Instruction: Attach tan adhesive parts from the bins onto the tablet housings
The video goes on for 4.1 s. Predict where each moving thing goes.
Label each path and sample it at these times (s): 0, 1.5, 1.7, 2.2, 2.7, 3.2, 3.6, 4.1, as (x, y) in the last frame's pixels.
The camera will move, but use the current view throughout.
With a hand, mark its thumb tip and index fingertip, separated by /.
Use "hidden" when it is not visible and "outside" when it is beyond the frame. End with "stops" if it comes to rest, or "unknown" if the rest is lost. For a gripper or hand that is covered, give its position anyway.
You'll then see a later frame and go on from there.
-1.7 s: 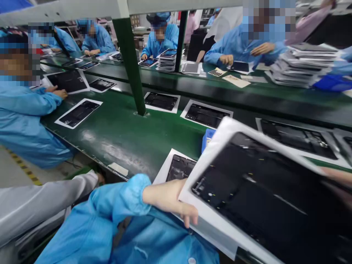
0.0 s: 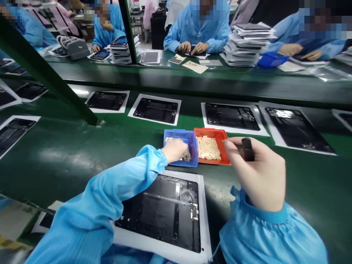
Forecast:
black tweezers: (247, 149) (222, 139) (229, 135) (228, 144) (234, 159) (330, 236) (225, 230) (232, 228)
small tan-backed adhesive part: hidden (199, 139) (195, 138) (204, 145) (212, 155) (269, 212) (201, 229) (159, 182)
left hand: (183, 154)/(183, 153) (197, 140)/(195, 141) (195, 138)/(193, 139) (203, 143)/(197, 143) (209, 155)/(213, 155) (211, 140)/(210, 142) (196, 242)/(193, 235) (152, 175)/(148, 180)
right hand: (228, 142)/(226, 145) (205, 135)/(198, 137) (213, 137)/(214, 140) (208, 147)/(206, 149) (216, 156)/(213, 159) (283, 214)/(302, 195) (198, 221)/(210, 187) (203, 206)/(201, 193)

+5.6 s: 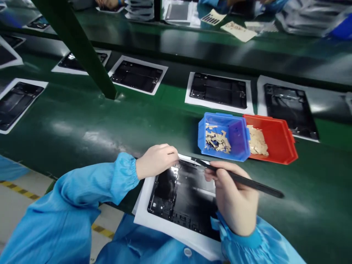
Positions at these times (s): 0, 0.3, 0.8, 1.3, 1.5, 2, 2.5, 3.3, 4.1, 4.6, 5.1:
black tweezers: (239, 178) (204, 166) (201, 167) (201, 167) (201, 167) (201, 170) (203, 169) (202, 169) (204, 172) stops
small tan-backed adhesive part: (190, 161) (176, 160) (173, 160) (172, 159) (172, 160) (173, 160) stops
left hand: (177, 162)/(176, 160) (166, 162)/(166, 163) (166, 161)/(166, 163) (166, 161)/(166, 163) (166, 161)/(165, 163) (165, 161)/(166, 162) (165, 160)/(164, 163) (165, 161)/(164, 163) (165, 161)/(165, 163) (165, 161)/(165, 163) (167, 164)/(173, 160)
right hand: (218, 168)/(211, 164) (189, 159)/(188, 163) (185, 160)/(186, 166) (184, 160)/(185, 165) (184, 160)/(184, 165) (183, 162)/(184, 166) (185, 161)/(184, 166) (184, 161)/(185, 167) stops

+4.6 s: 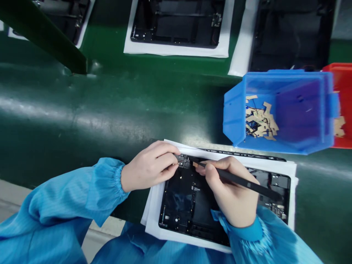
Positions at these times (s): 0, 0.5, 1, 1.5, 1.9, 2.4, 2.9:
black tweezers: (240, 180) (237, 182) (245, 179) (298, 219) (193, 188) (180, 199) (250, 186)
small tan-backed adhesive part: (189, 161) (190, 162) (190, 162) (195, 162) (190, 164) (191, 164) (196, 166)
left hand: (175, 162)/(175, 166) (178, 167)/(186, 159) (175, 167)/(186, 159) (176, 164)/(198, 158) (172, 172)/(183, 159) (177, 179)/(187, 161) (173, 174)/(187, 163)
right hand: (205, 164)/(205, 168) (203, 164)/(204, 170) (209, 163)/(212, 169) (246, 180)/(234, 178) (197, 176)/(198, 181) (193, 183)/(187, 183) (213, 167)/(206, 164)

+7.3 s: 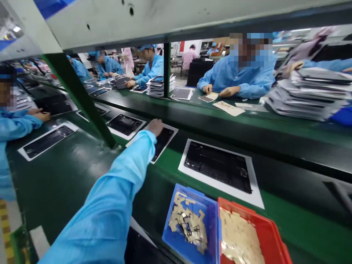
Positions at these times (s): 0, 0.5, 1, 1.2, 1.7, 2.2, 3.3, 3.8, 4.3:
black tablet housing on white sheet: (161, 143) (154, 139) (142, 133) (157, 189) outside outside stops
black tweezers: hidden hidden outside hidden outside (191, 230) outside (259, 247) outside
small tan-backed adhesive part: hidden hidden hidden hidden hidden hidden (201, 235) (216, 249) (223, 257)

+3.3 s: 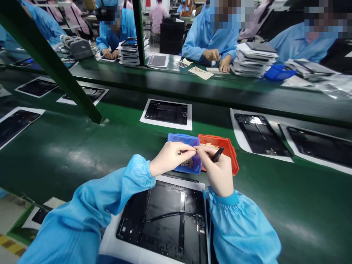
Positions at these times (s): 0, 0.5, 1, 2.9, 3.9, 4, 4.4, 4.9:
black tweezers: (217, 155) (226, 148) (232, 155) (220, 255) (188, 217) (192, 212) (174, 179) (174, 175)
small tan-backed adhesive part: (195, 149) (205, 153) (209, 152) (152, 201) (152, 196) (155, 191) (152, 171) (153, 172)
left hand: (195, 153)/(197, 154) (202, 149)/(198, 158) (208, 152)/(206, 151) (145, 193)/(142, 200) (137, 173)/(139, 174) (137, 163)/(137, 165) (148, 177)/(147, 180) (147, 175)/(144, 178)
right hand: (198, 149)/(193, 148) (220, 148)/(216, 148) (211, 153)/(210, 156) (186, 229)/(193, 213) (173, 203)/(168, 198) (174, 198)/(171, 192) (164, 172)/(162, 171) (167, 168)/(165, 170)

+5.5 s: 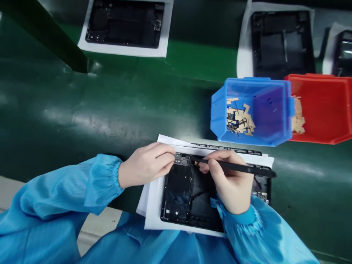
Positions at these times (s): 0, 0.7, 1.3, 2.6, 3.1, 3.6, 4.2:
black tweezers: (235, 166) (227, 162) (225, 161) (232, 165) (235, 165) (193, 182) (210, 161)
left hand: (170, 159)/(171, 162) (171, 159)/(172, 161) (172, 159)/(173, 162) (176, 162)/(184, 157) (174, 163)/(186, 157) (182, 159)/(182, 159) (185, 160)/(182, 160)
right hand: (208, 157)/(207, 160) (200, 154)/(203, 161) (200, 152)/(203, 160) (205, 156)/(206, 162) (205, 157)/(206, 162) (187, 175)/(197, 176) (204, 159)/(200, 163)

